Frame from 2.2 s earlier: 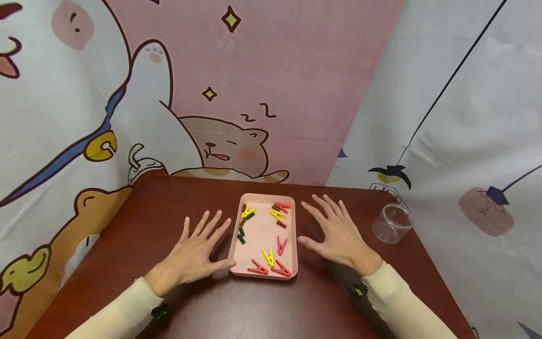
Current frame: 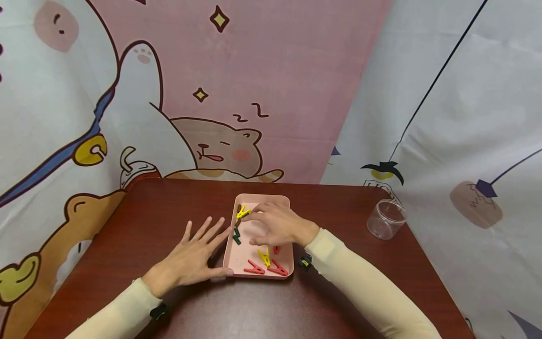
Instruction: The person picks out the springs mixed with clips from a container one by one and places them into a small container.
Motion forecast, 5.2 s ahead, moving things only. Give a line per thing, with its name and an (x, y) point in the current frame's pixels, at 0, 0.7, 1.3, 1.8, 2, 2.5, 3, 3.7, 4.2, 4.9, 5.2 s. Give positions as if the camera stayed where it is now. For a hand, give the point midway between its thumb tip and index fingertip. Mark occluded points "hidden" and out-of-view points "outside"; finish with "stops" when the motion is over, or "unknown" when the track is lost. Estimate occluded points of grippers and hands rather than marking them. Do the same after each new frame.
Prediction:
dark green spring: (237, 240) (237, 240) (237, 240) (237, 241) (237, 241) (237, 241) (241, 238) (253, 234) (264, 233) (280, 230) (290, 228)
right hand: (252, 232) (246, 240) (244, 243) (242, 243) (242, 243) (242, 243) (246, 242) (259, 236) (270, 236) (287, 235) (296, 232)

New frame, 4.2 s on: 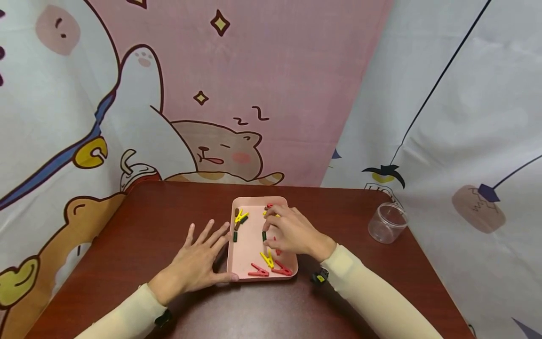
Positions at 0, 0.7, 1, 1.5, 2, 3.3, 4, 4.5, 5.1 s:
dark green spring: (264, 236) (280, 234) (290, 232) (304, 227) (326, 220) (379, 207) (386, 207) (387, 209) hidden
right hand: (270, 239) (287, 238) (296, 235) (312, 231) (333, 224) (388, 211) (395, 210) (397, 212) (393, 203)

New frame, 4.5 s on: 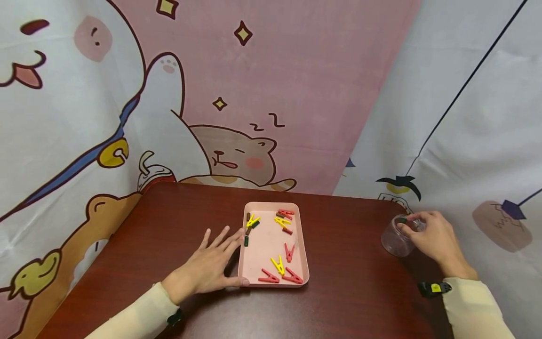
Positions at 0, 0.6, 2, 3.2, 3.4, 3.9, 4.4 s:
right hand: (412, 225) (408, 215) (356, 219) (308, 223) (301, 223) (285, 223) (271, 224)

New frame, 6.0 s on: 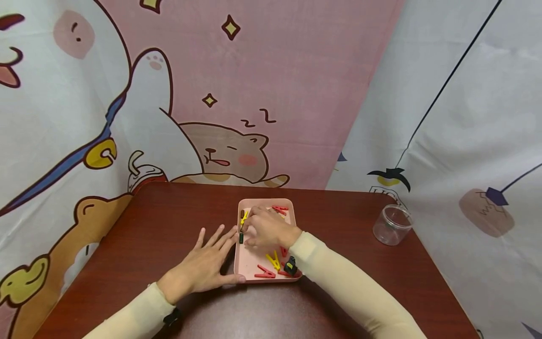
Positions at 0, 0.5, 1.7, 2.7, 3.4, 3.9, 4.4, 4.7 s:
dark green spring: (241, 238) (241, 238) (245, 234) (259, 232) (277, 230) (289, 229) (300, 227) (309, 224)
right hand: (250, 239) (249, 240) (250, 237) (266, 234) (283, 234) (295, 234) (306, 232) (315, 229)

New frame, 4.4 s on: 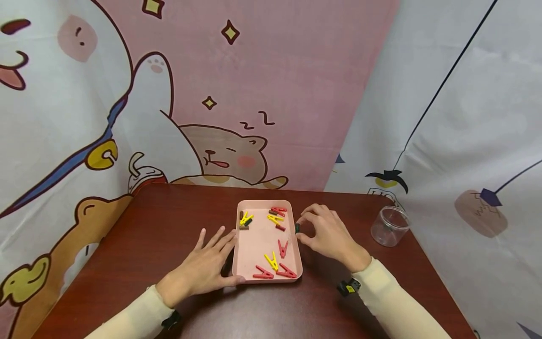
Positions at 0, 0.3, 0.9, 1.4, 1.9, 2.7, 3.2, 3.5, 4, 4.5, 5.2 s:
dark green spring: (298, 228) (306, 225) (323, 221) (342, 217) (361, 212) (380, 209) (386, 209) (389, 209) (391, 211) (392, 213) hidden
right hand: (304, 232) (313, 229) (331, 224) (349, 220) (367, 216) (387, 213) (395, 212) (398, 212) stops

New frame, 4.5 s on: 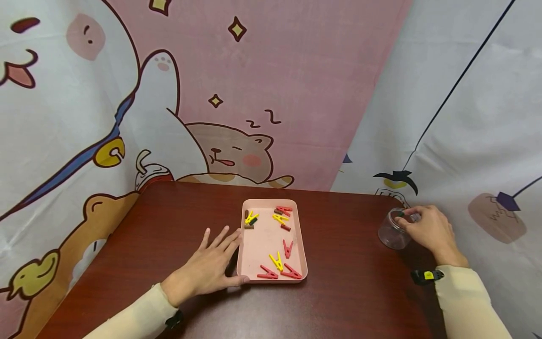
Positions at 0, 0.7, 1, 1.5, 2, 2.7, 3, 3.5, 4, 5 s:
right hand: (410, 217) (409, 216) (410, 216) (408, 212) (394, 211) (353, 213) (334, 212) (305, 210) (286, 214) (264, 220)

